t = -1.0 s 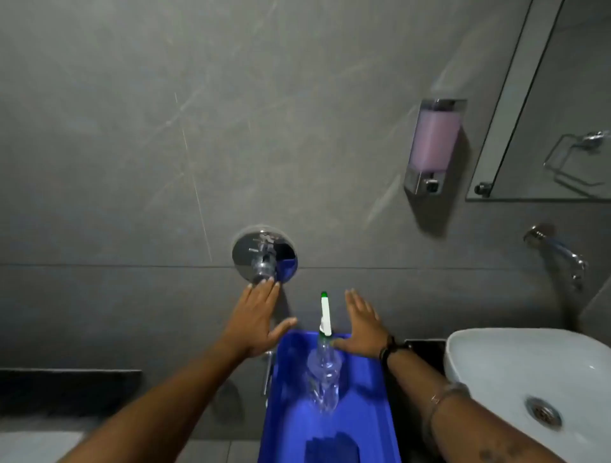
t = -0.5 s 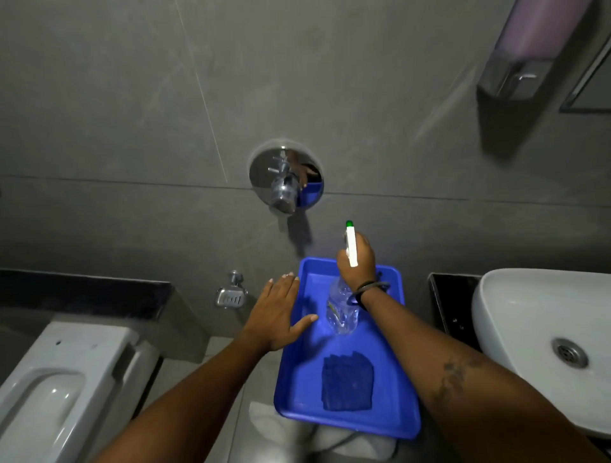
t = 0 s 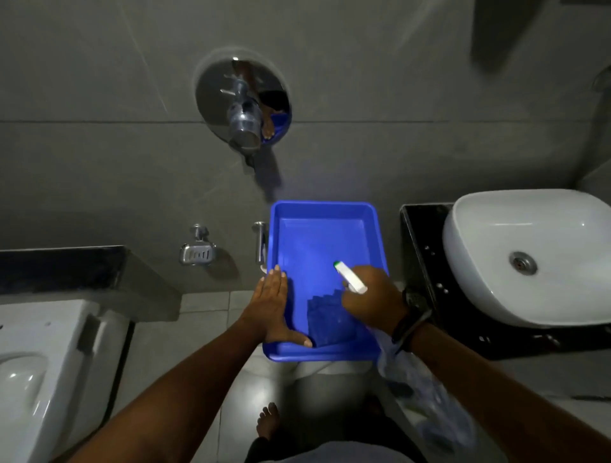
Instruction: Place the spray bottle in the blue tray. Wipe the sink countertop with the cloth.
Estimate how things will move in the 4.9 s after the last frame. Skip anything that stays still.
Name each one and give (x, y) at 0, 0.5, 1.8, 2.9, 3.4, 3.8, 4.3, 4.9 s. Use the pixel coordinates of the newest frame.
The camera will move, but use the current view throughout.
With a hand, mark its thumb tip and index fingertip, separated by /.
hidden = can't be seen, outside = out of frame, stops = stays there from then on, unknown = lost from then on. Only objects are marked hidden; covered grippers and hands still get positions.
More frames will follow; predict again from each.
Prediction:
clear spray bottle with white and green trigger: (406, 368) (405, 429) (326, 230) stops
folded blue cloth: (330, 319) (330, 319) (330, 319) (363, 314) (457, 301) (514, 341) (524, 349) (442, 233)
left hand: (310, 342)/(281, 271) (313, 360)/(286, 280) (317, 322)/(278, 273) (363, 307)/(374, 310) (444, 317)/(432, 297) (542, 385)/(489, 331) (541, 404)/(501, 340) (448, 281)/(440, 228)
right hand: (348, 291)/(354, 293) (350, 355)/(354, 346) (328, 191)/(328, 181) (367, 310)/(373, 309) (543, 306)/(532, 309) (600, 289)/(599, 290) (552, 291)/(553, 273) (543, 293)/(541, 279)

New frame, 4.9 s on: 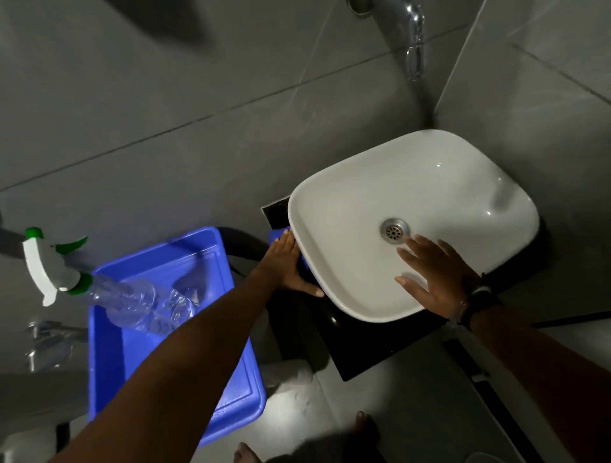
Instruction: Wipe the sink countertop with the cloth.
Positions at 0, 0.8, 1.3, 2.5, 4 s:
folded blue cloth: (283, 243) (293, 269) (355, 345) (479, 302) (313, 409)
left hand: (317, 290)/(299, 226) (335, 333)/(310, 257) (424, 400)/(364, 325) (379, 251)/(318, 227) (279, 414)/(276, 378)
right hand: (401, 280)/(405, 255) (409, 275)/(415, 258) (417, 288)/(428, 262) (460, 326)/(466, 292) (317, 397)/(302, 380)

